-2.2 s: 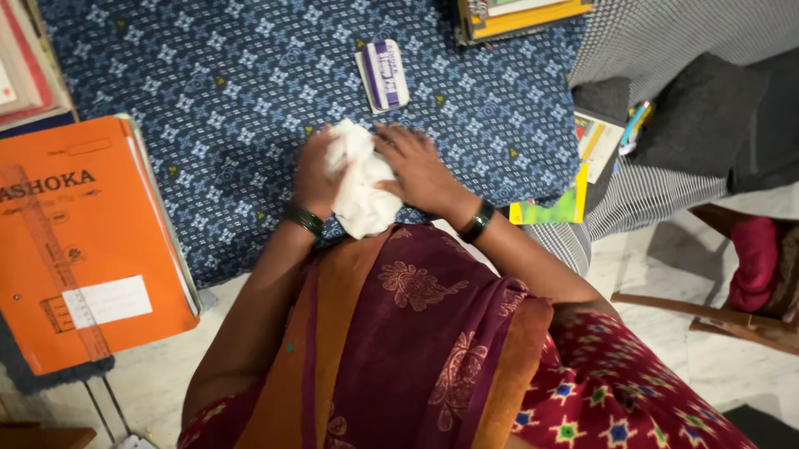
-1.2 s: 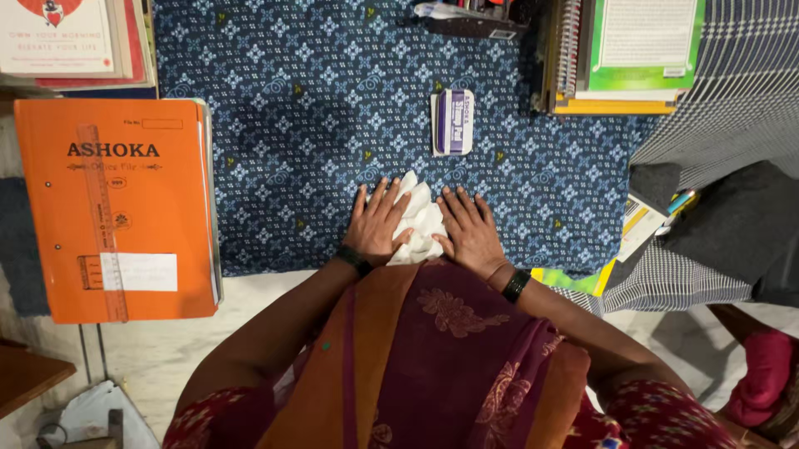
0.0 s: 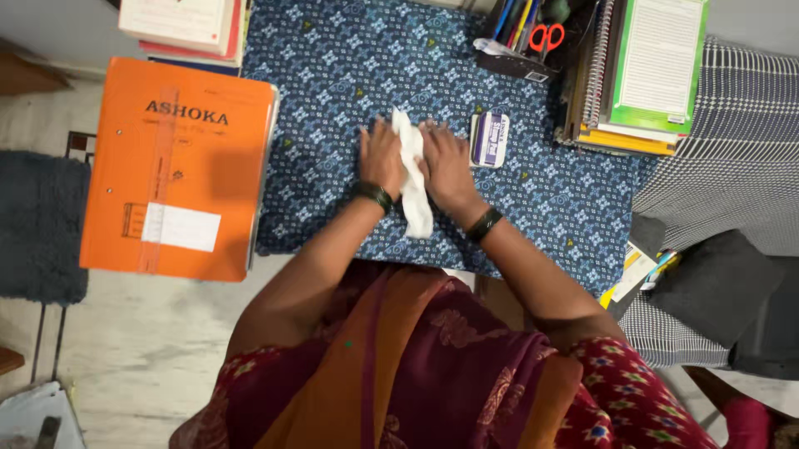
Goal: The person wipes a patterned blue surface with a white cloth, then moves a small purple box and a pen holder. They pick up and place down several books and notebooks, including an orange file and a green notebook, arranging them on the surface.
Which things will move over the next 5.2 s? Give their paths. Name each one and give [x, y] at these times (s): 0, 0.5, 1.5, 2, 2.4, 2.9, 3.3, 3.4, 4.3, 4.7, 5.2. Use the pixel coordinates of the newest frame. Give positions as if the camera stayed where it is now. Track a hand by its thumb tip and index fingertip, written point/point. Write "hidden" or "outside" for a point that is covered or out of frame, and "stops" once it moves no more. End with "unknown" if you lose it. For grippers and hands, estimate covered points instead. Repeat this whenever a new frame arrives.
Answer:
white cloth: [411, 172] [398, 151] [394, 162] [375, 139] [322, 154] [313, 180] [314, 268] [324, 257] [355, 197] [353, 135] [300, 46]
purple and white stamp pad box: [489, 140] [482, 117] [427, 76] [437, 83] stops
left hand: [404, 154]/[401, 134] [381, 145]/[368, 116] [373, 154]/[363, 127] [365, 163]/[335, 130] [318, 219]/[307, 189] [227, 246]/[235, 219] [235, 242]/[250, 220] [250, 238]/[266, 221] [314, 178]/[316, 179] [349, 209]/[317, 149] [355, 199]/[317, 145]
right hand: [419, 162]/[424, 128] [465, 138]/[484, 99] [407, 106]/[415, 66] [382, 139]/[371, 115] [329, 175]/[313, 154] [315, 161]/[302, 159] [313, 255]/[293, 255] [318, 234]/[302, 231] [353, 194]/[337, 171] [351, 166]/[324, 138] [275, 37]/[261, 17]

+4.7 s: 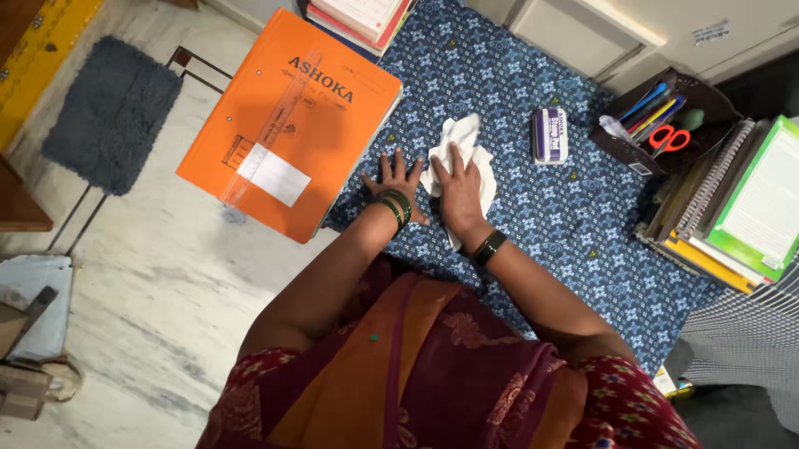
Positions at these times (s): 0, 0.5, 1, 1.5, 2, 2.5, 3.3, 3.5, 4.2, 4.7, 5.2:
white cloth: [461, 160] [451, 65] [461, 42] [497, 89] [524, 188] [696, 319] [616, 283] [666, 305] [474, 218] [458, 230] [457, 225]
left hand: [426, 226]/[418, 159] [437, 219]/[420, 156] [435, 222]/[419, 159] [442, 218]/[425, 154] [447, 216]/[430, 157] [448, 219]/[431, 161] [446, 220]/[431, 163] [448, 220]/[432, 162] [434, 193]/[427, 160] [478, 215]/[475, 195] [477, 213]/[477, 196]
right hand: [445, 187]/[433, 152] [433, 49]/[429, 28] [471, 44]/[453, 8] [498, 101]/[509, 89] [521, 218]/[533, 193] [705, 323]/[724, 326] [604, 320]/[617, 297] [656, 330]/[668, 309] [474, 226]/[492, 199] [524, 149]/[560, 124] [532, 139]/[564, 123]

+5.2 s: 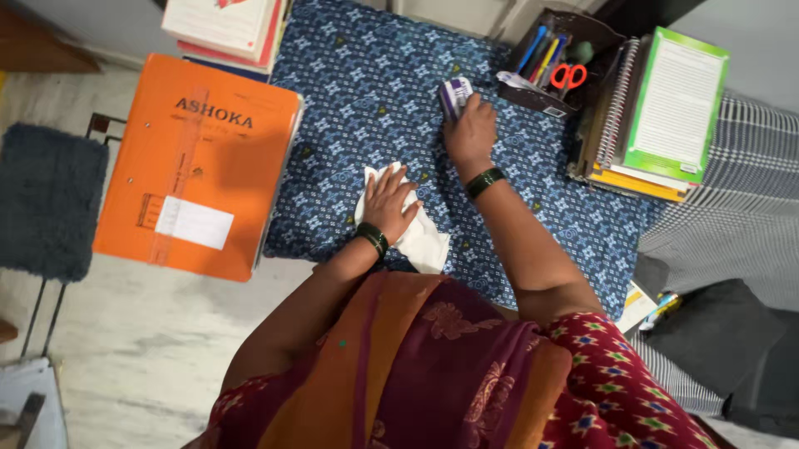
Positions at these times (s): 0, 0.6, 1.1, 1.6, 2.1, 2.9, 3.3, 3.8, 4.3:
white cloth: [404, 220] [409, 226] [416, 230] stops
purple and white stamp pad box: [457, 99] [470, 123] [558, 126] [681, 117] [687, 124] [691, 134] [683, 134] [676, 133] [676, 133]
left hand: [419, 203]/[415, 187] [423, 204]/[416, 190] [441, 196]/[435, 176] [460, 191]/[450, 166] stops
right hand: [450, 119]/[472, 96] [466, 146]/[495, 125] [546, 153]/[585, 139] [663, 140]/[717, 128] [670, 143]/[729, 130] [678, 142]/[731, 147] [667, 144]/[719, 145] [570, 153]/[592, 131] [551, 142]/[582, 110]

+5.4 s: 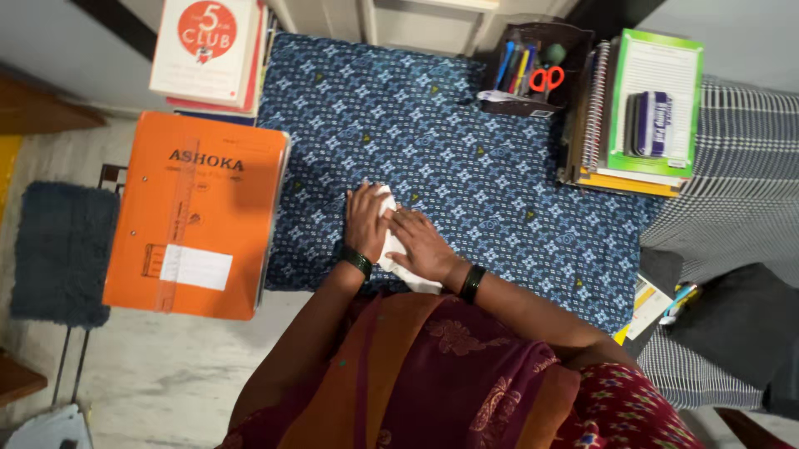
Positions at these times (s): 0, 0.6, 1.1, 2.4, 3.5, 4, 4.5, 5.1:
white cloth: [395, 241] [397, 237] [397, 238] [399, 237] [397, 225] [387, 209] [379, 197] [393, 175]
left hand: [388, 208]/[388, 192] [397, 223]/[386, 197] [399, 224]/[386, 199] [401, 226]/[389, 199] [396, 210]/[379, 186] [397, 223]/[372, 199] [407, 214]/[378, 193] [362, 226]/[347, 220]
right hand: [389, 255]/[386, 218] [393, 245]/[388, 212] [392, 244]/[388, 213] [392, 245]/[389, 218] [391, 232]/[386, 204] [385, 221]/[384, 193] [395, 231]/[383, 198] [411, 186]/[410, 170]

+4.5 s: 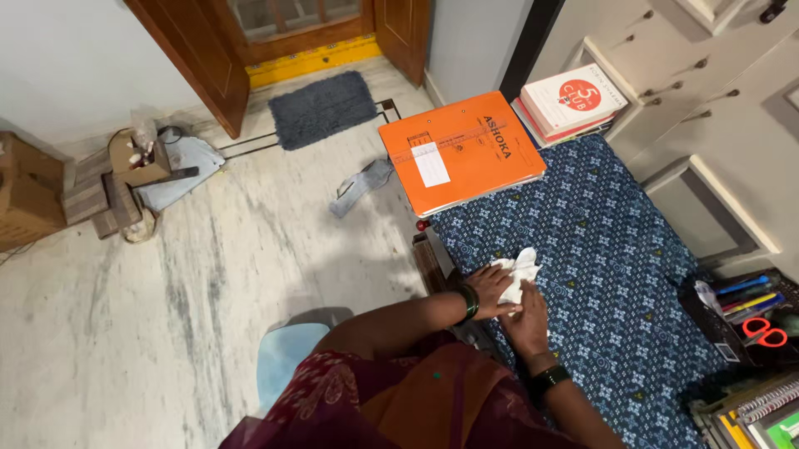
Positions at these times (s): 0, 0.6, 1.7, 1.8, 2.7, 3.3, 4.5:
white cloth: [517, 277] [544, 277] [434, 260] [466, 229] [481, 180] [417, 270] [457, 341]
left hand: [519, 308]/[513, 275] [487, 278]/[480, 263] [430, 322]/[428, 312] [415, 300]/[413, 293] [375, 208]/[386, 211] [369, 207]/[385, 211] [424, 261]/[428, 255]
right hand: [501, 307]/[522, 280] [547, 296]/[557, 289] [457, 264]/[450, 253] [485, 245]/[487, 228] [491, 187]/[501, 167] [446, 261]/[440, 247] [473, 347]/[456, 343]

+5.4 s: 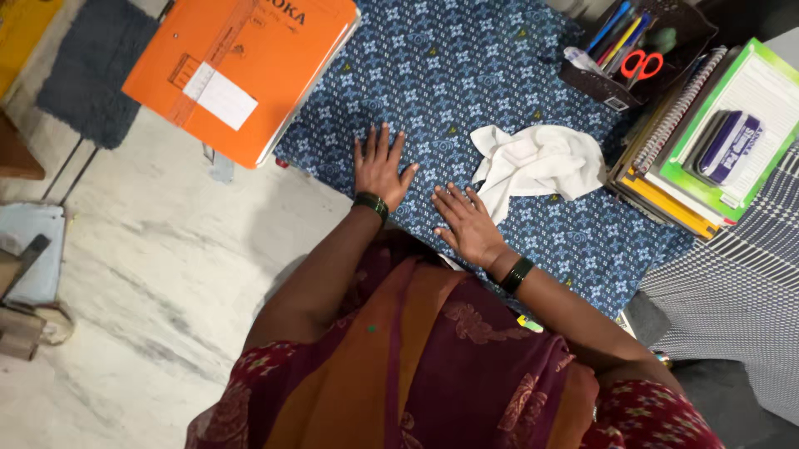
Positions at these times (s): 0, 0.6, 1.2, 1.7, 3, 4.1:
white cloth: [537, 165] [537, 165] [537, 165] [537, 165] [524, 200] [676, 294]
left hand: [414, 165]/[400, 132] [411, 164]/[403, 135] [416, 161]/[409, 131] [417, 160]/[407, 127] [421, 165]/[416, 130] [425, 164]/[419, 129]
right hand: [435, 231]/[433, 195] [443, 229]/[442, 194] [447, 222]/[447, 189] [468, 202]/[484, 170] [538, 202]/[532, 200] [667, 305]/[681, 308]

